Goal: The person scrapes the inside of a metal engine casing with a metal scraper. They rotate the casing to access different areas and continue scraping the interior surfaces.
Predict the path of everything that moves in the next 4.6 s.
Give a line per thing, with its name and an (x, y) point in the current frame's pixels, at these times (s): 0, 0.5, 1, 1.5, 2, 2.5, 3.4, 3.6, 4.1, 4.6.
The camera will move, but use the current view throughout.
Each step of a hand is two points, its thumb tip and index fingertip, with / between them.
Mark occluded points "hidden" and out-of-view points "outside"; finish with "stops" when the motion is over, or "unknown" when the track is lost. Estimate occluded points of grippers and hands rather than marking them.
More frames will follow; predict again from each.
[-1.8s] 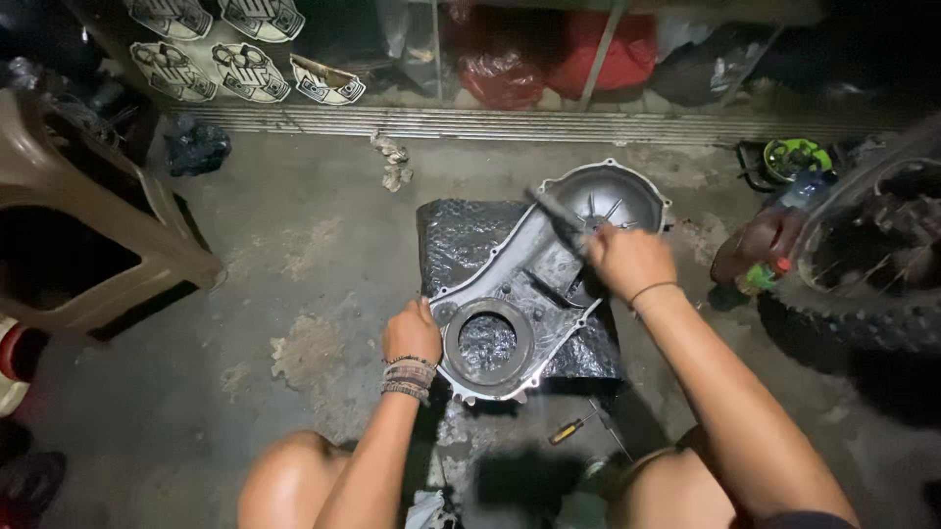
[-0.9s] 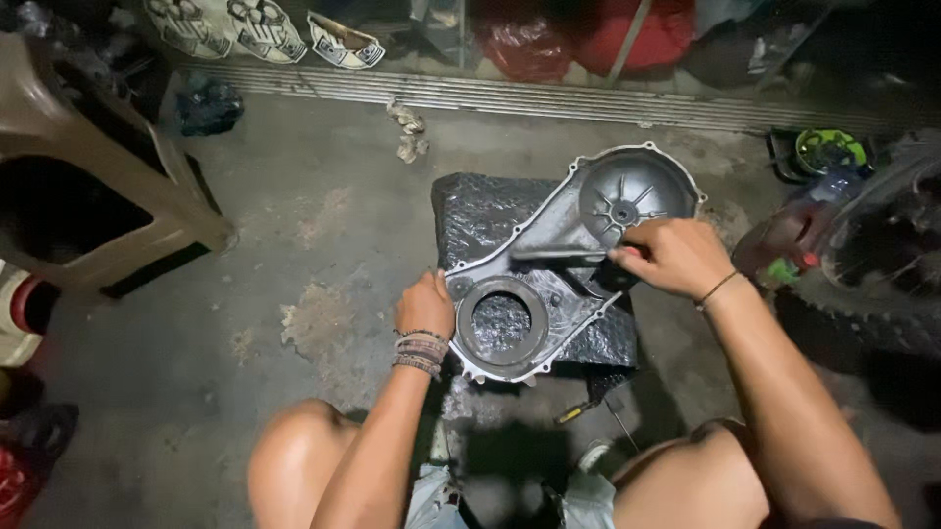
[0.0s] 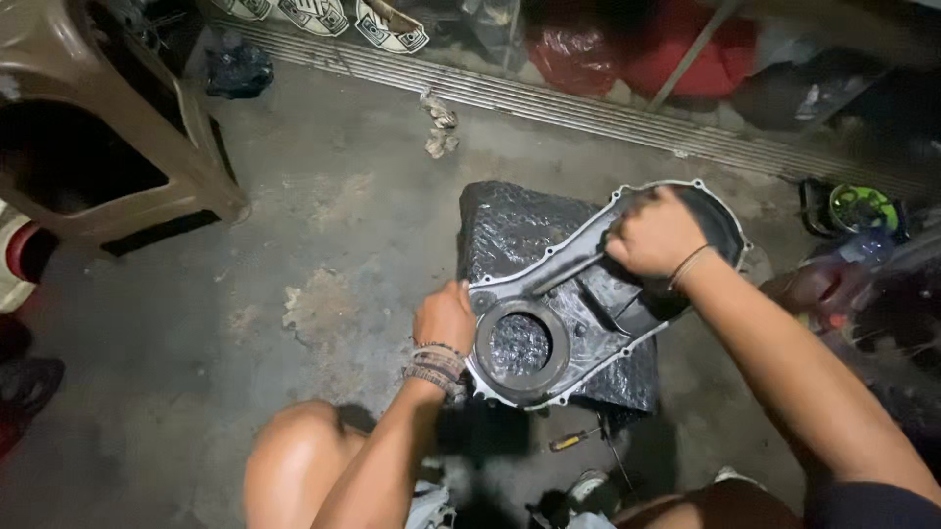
long metal scraper with red-accented handle: (584, 266) (615, 246) (552, 281) (523, 290) (556, 273) (540, 270) (546, 274) (640, 247) (652, 244) (648, 248)
left hand: (467, 284)/(460, 308) (462, 282)/(463, 302) (434, 275)/(453, 301) (455, 290)/(454, 293) (425, 275)/(460, 301) (423, 271)/(461, 297) (467, 307)/(458, 303) (470, 308)/(455, 305) (469, 291)/(462, 292) (468, 292)/(466, 291)
right hand: (608, 245)/(632, 240) (648, 223)/(684, 235) (599, 269)/(612, 278) (558, 273)/(576, 278) (585, 249)/(616, 256) (571, 245)/(596, 246) (578, 257)/(602, 261) (675, 229)/(697, 243) (684, 246)/(720, 261) (673, 248)/(706, 251)

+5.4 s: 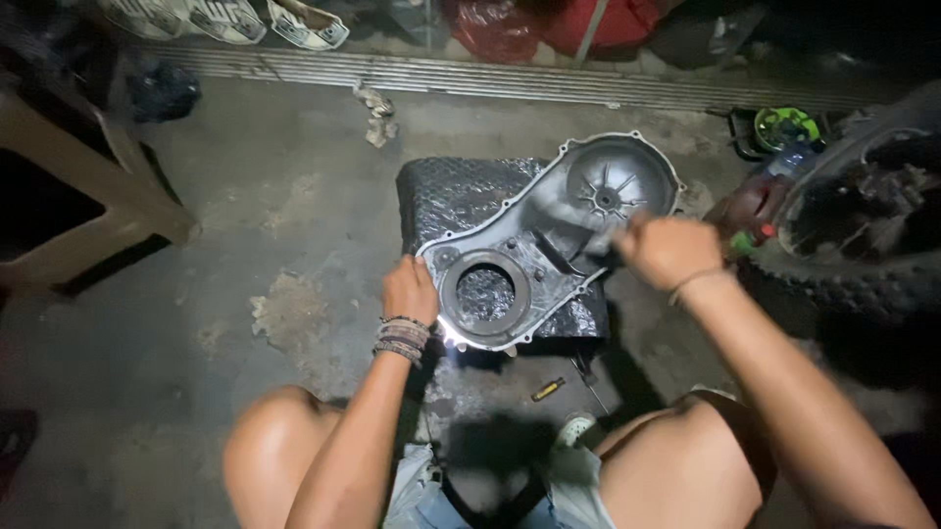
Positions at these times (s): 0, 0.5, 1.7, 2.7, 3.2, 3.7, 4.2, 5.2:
silver metal engine casing: (544, 241) (543, 241) (542, 246) (549, 241) (551, 248) (544, 242) (547, 247) (507, 231)
long metal scraper with red-accented handle: (600, 237) (622, 221) (580, 259) (606, 258) (613, 245) (597, 263) (678, 180) (599, 206)
left hand: (417, 256)/(420, 275) (419, 257)/(421, 273) (420, 260)/(426, 273) (420, 258)/(425, 269) (421, 265)/(422, 272) (416, 255)/(422, 273) (435, 228)/(407, 214) (455, 206)/(453, 225)
right hand: (612, 239)/(636, 247) (645, 240)/(668, 241) (612, 262)/(630, 270) (635, 263)/(655, 276) (644, 256)/(662, 273) (617, 281)/(637, 280) (676, 215)/(691, 241) (626, 247)/(638, 234)

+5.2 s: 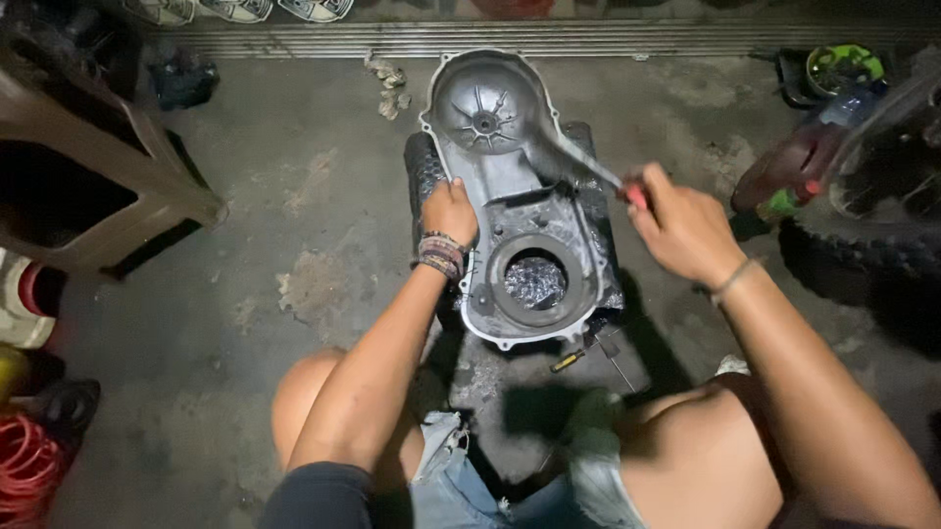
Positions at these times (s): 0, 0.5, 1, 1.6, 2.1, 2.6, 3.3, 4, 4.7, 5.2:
long metal scraper with red-accented handle: (600, 170) (526, 211) (554, 211) (568, 208) (533, 222) (581, 212) (583, 220) (572, 258) (568, 230) (570, 258)
left hand: (456, 177)/(457, 196) (440, 183)/(452, 201) (448, 186)/(459, 195) (451, 186)/(456, 203) (452, 188)/(454, 209) (451, 185)/(452, 209) (453, 186)/(451, 210) (457, 183)/(461, 205) (468, 184)/(465, 204) (459, 196)/(455, 217)
right hand: (628, 214)/(643, 199) (553, 217)/(567, 214) (590, 205)/(632, 222) (617, 201)/(658, 214) (561, 224)/(599, 233) (629, 221)/(660, 222) (614, 237)/(639, 241) (601, 315)/(582, 282) (579, 287)/(572, 248) (575, 330)/(575, 267)

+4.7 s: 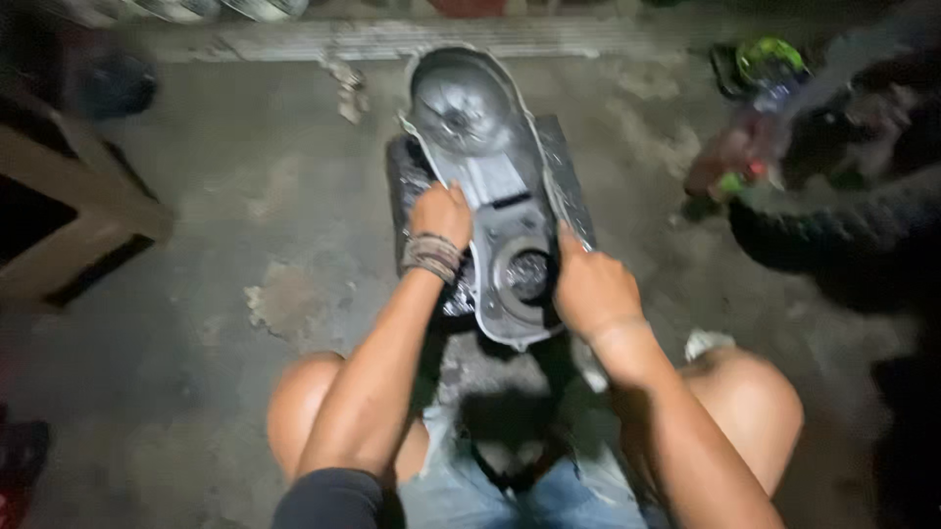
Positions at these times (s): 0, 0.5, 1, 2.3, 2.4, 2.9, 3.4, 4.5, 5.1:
long metal scraper with red-accented handle: (560, 217) (564, 245) (565, 243) (566, 243) (589, 263) (566, 230) (572, 269) (550, 239) (556, 235)
left hand: (453, 181)/(450, 201) (445, 194)/(441, 215) (444, 186)/(445, 209) (441, 191)/(442, 209) (441, 190)/(444, 208) (448, 190)/(450, 206) (439, 189)/(438, 207) (430, 192)/(434, 214) (430, 177)/(434, 205)
right hand: (576, 272)/(563, 236) (576, 313)/(570, 253) (576, 307)/(570, 255) (596, 307)/(572, 258) (632, 332)/(602, 286) (592, 284)/(571, 249) (596, 343)/(580, 289) (560, 290)/(557, 256) (590, 253)/(582, 245)

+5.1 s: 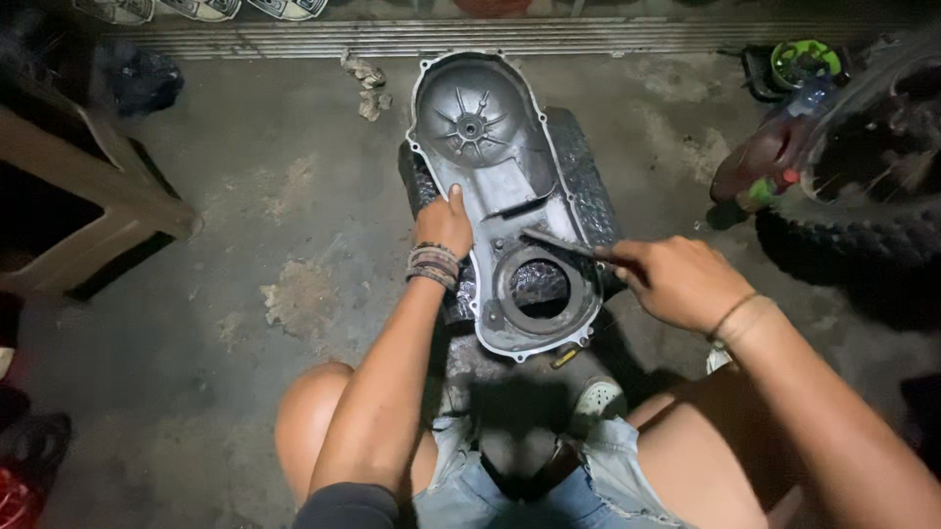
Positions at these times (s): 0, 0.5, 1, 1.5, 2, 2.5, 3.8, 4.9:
silver metal engine casing: (506, 207) (512, 207) (513, 206) (510, 203) (513, 204) (515, 208) (513, 209) (506, 167)
long metal scraper with red-accented handle: (581, 250) (570, 225) (598, 238) (578, 238) (602, 248) (591, 230) (617, 323) (576, 246)
left hand: (451, 185)/(454, 212) (457, 182)/(462, 220) (456, 181)/(467, 214) (458, 181)/(459, 209) (456, 182)/(459, 206) (457, 184)/(459, 208) (455, 183)/(461, 213) (474, 111)/(450, 119)
right hand: (617, 271)/(608, 261) (612, 229)/(634, 218) (643, 255)/(638, 243) (631, 271)/(603, 256) (661, 297)/(628, 274) (665, 226)/(672, 231) (634, 372)/(639, 342) (602, 316)/(581, 269)

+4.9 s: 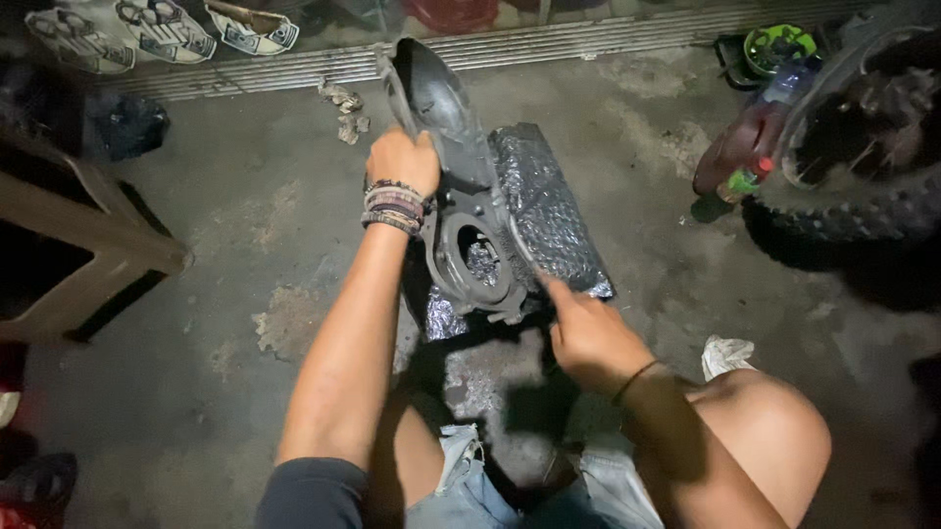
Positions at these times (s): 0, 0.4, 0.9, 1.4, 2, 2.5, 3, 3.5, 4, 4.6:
silver metal engine casing: (465, 184) (472, 181) (466, 189) (467, 187) (463, 183) (458, 188) (456, 184) (458, 187) (465, 175) (465, 134)
long metal scraper with red-accented handle: (531, 259) (542, 270) (507, 230) (526, 285) (505, 234) (516, 231) (535, 284) (524, 252) (549, 259) (530, 261)
right hand: (560, 327)/(539, 280) (572, 331)/(564, 286) (526, 270)/(516, 248) (549, 329)/(552, 318) (531, 278)/(518, 250) (570, 253)/(545, 242) (602, 400)/(548, 296) (590, 313)/(537, 257) (606, 324)/(578, 276) (564, 318)/(538, 267)

